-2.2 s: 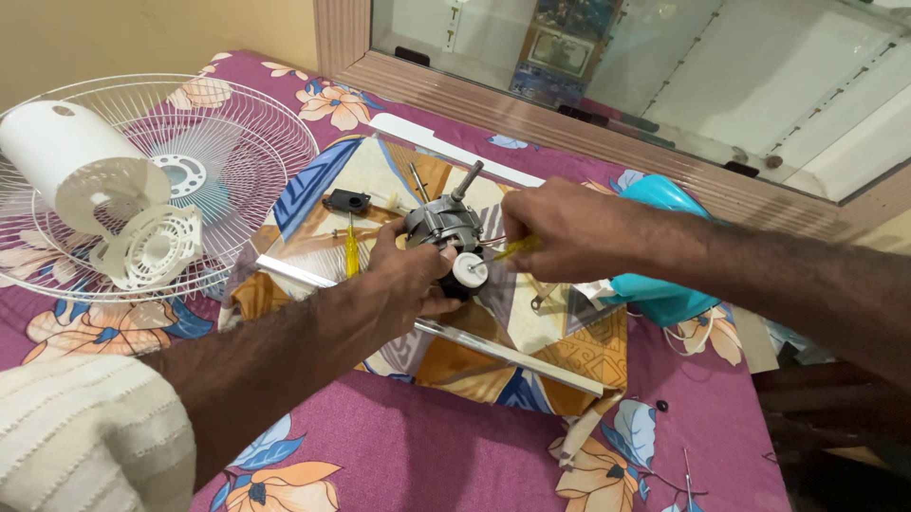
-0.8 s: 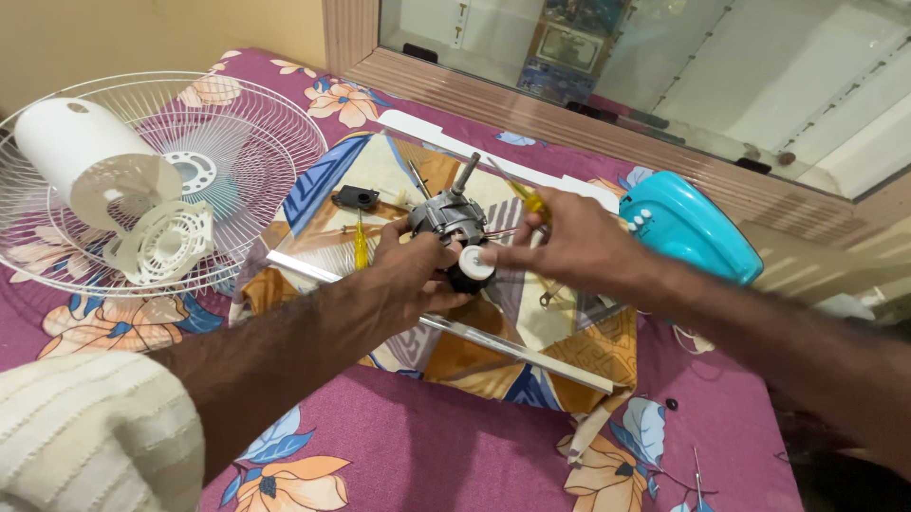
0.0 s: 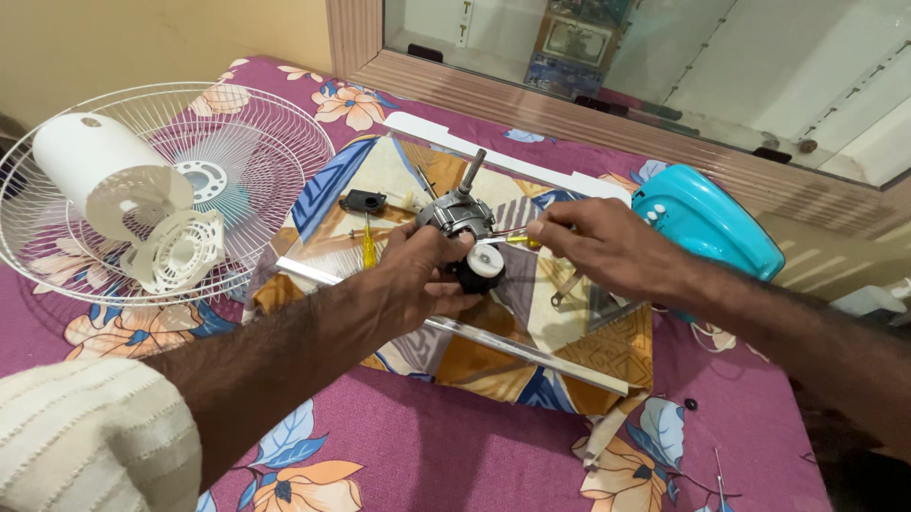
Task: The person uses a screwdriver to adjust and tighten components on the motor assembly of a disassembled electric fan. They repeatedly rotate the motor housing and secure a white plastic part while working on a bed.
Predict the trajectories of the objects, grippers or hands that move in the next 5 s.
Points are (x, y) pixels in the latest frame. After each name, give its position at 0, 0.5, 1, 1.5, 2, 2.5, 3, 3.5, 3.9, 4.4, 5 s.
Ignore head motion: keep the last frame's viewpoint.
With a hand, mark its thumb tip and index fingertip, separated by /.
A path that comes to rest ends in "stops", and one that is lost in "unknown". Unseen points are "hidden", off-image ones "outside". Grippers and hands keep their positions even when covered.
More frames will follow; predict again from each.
yellow-handled screwdriver: (524, 240) (537, 231) (533, 224) (514, 228) (526, 233) (511, 236) (524, 242) (506, 248) (503, 257) (506, 250) (519, 240)
right hand: (536, 229)/(555, 260) (534, 240)/(529, 233) (525, 239)/(517, 225) (501, 253)/(506, 231) (528, 251)/(520, 228) (511, 254)/(496, 239) (495, 225)/(526, 233) (522, 243)/(524, 235) (508, 251)/(564, 250) (522, 244)/(525, 238) (524, 250)/(529, 236)

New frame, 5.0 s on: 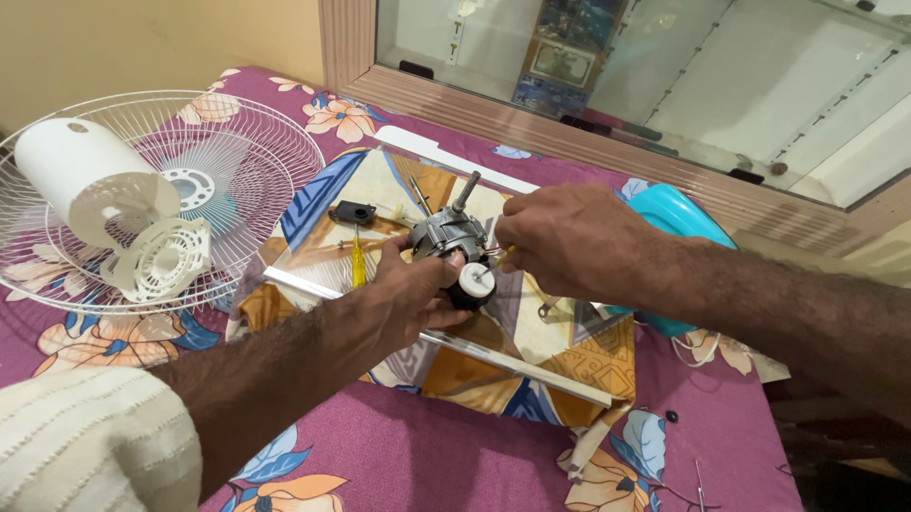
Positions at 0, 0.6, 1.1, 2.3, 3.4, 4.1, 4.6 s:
yellow-handled screwdriver: (507, 253) (515, 257) (491, 269) (503, 259) (496, 266) (498, 264) (519, 281)
right hand: (511, 263)/(516, 249) (505, 273)/(516, 257) (484, 266)/(524, 296) (515, 262)/(514, 250) (511, 262)/(530, 257) (522, 258)/(518, 258) (497, 262)/(520, 293)

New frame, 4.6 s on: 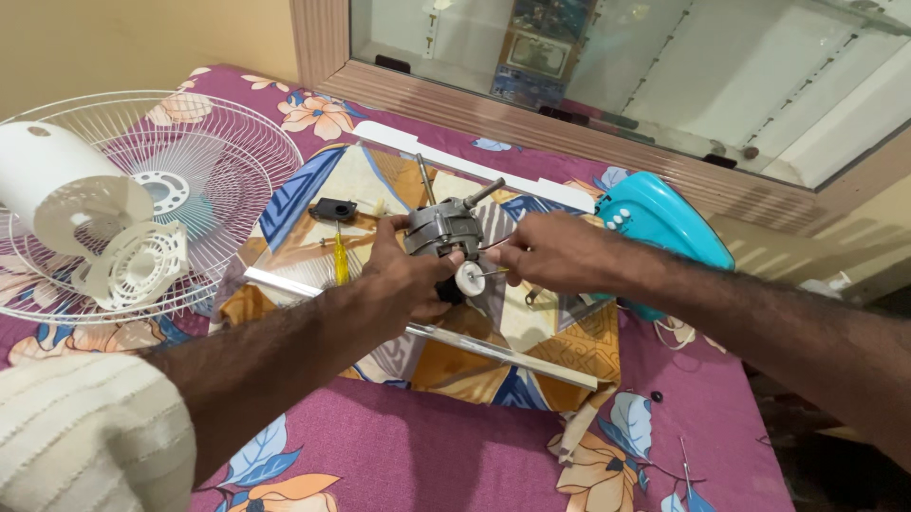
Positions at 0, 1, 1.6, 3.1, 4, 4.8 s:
grey fan motor with white gear: (446, 242) (436, 240) (435, 239) (448, 247) (421, 250) (436, 254)
yellow-handled screwdriver: (504, 272) (500, 231) (497, 222) (591, 191) (607, 267) (620, 259)
teal fan base with neck: (662, 235) (662, 235) (662, 235) (662, 235) (688, 256) (707, 293)
left hand: (457, 259)/(409, 228) (438, 248)/(404, 241) (441, 249)/(402, 242) (456, 264)/(410, 236) (428, 266)/(399, 270) (434, 317)/(395, 216)
right hand: (481, 254)/(506, 284) (464, 286)/(489, 251) (462, 283)/(488, 246) (548, 224)/(575, 207) (615, 310)/(590, 250) (605, 311)/(596, 241)

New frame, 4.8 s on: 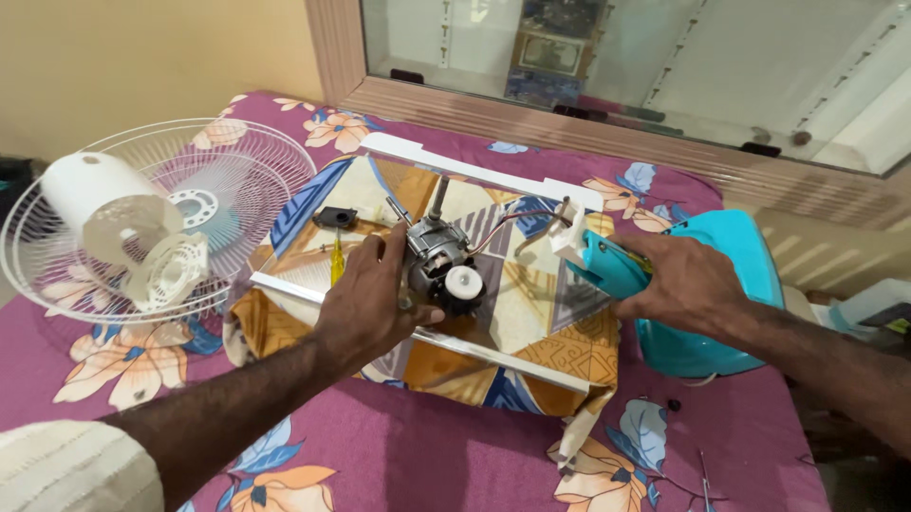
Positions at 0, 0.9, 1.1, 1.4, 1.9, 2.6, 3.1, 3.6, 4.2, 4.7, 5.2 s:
grey fan motor with white gear: (441, 257) (457, 264) (453, 265) (451, 262) (454, 260) (457, 248) (454, 262) (475, 258) (483, 264) (489, 266) (494, 266)
yellow-handled screwdriver: (638, 259) (629, 259) (623, 265) (606, 252) (561, 266) (564, 256) (604, 281) (607, 275) (610, 277) stops
teal fan base with neck: (697, 292) (681, 303) (678, 298) (677, 315) (682, 290) (684, 297) (689, 335) (726, 338) (751, 286) (729, 312) (736, 310)
left hand: (441, 319)/(402, 222) (421, 250)/(422, 259) (419, 232)/(427, 252) (425, 238)/(428, 247) (435, 240)/(430, 260) (475, 239)/(422, 222) (456, 239)/(466, 249) (500, 262)/(432, 248) (509, 275)/(539, 258) (528, 265)/(481, 277) (522, 277)/(461, 269)
right hand: (622, 313)/(613, 240) (616, 321)/(612, 251) (602, 331)/(595, 252) (560, 300)/(565, 228) (522, 318)/(518, 268) (528, 315)/(536, 259) (566, 347)/(574, 309) (561, 325)/(582, 278) (581, 320)/(613, 274) (584, 320)/(603, 289) (578, 323)/(597, 266)

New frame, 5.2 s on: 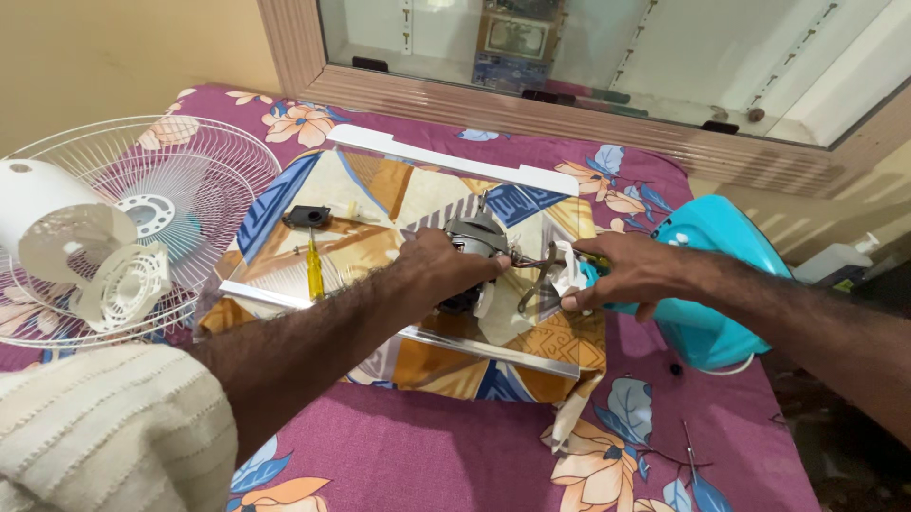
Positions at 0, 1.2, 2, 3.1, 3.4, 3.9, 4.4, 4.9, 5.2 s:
grey fan motor with white gear: (474, 256) (466, 252) (467, 255) (439, 244) (435, 244) stops
yellow-handled screwdriver: (595, 260) (594, 263) hidden (522, 239) (544, 214) (503, 285) (504, 287) (507, 291) (493, 302)
teal fan base with neck: (709, 284) (706, 297) (759, 277) (652, 302) (670, 283) (655, 292) stops
left hand: (503, 266)/(440, 262) (486, 268)/(458, 273) (487, 267)/(444, 267) (464, 265)/(425, 273) (447, 256)/(434, 274) (428, 242)/(423, 273) (432, 245)/(423, 279) (426, 255)/(420, 277) (422, 260)/(414, 281)
right hand: (560, 308)/(575, 250) (560, 305)/(572, 255) (553, 302)/(593, 300) (489, 287)/(516, 267) (492, 231)/(520, 203) (468, 288)/(487, 276) (467, 289)/(490, 283) (465, 302)/(468, 279) (456, 308)/(456, 277)

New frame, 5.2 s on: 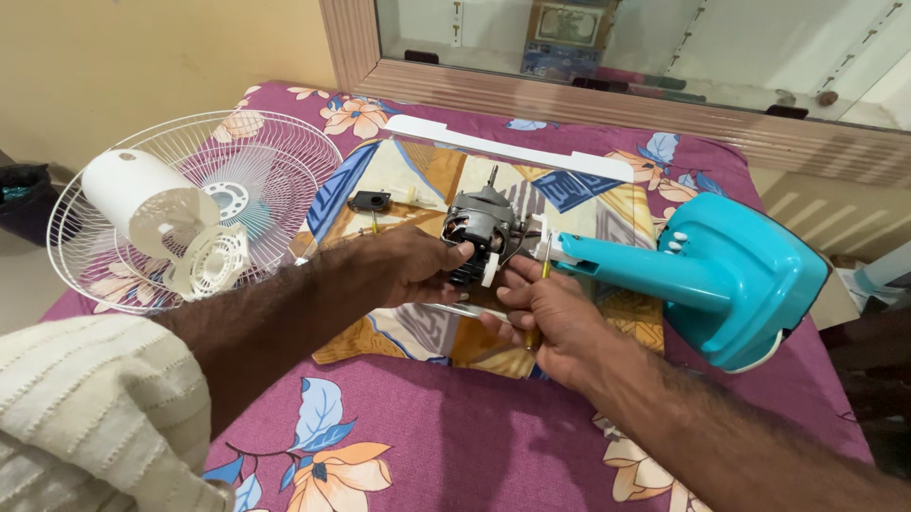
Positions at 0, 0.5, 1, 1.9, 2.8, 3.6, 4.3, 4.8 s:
yellow-handled screwdriver: (541, 289) (542, 289) (538, 317) (544, 323) (549, 326) (546, 330) (536, 325) (538, 326)
left hand: (471, 246)/(463, 267) (487, 246)/(482, 262) (482, 285)/(483, 280) (495, 253)/(491, 264) (496, 246)/(490, 266) (506, 256)/(496, 272) (499, 266)/(482, 270) (497, 273)/(468, 267)
right hand: (505, 293)/(503, 264) (505, 290)/(494, 261) (516, 249)/(512, 269) (508, 253)/(508, 282) (514, 250)/(512, 285) (508, 259)/(512, 291) (511, 262)/(512, 273) (511, 272)/(504, 270)

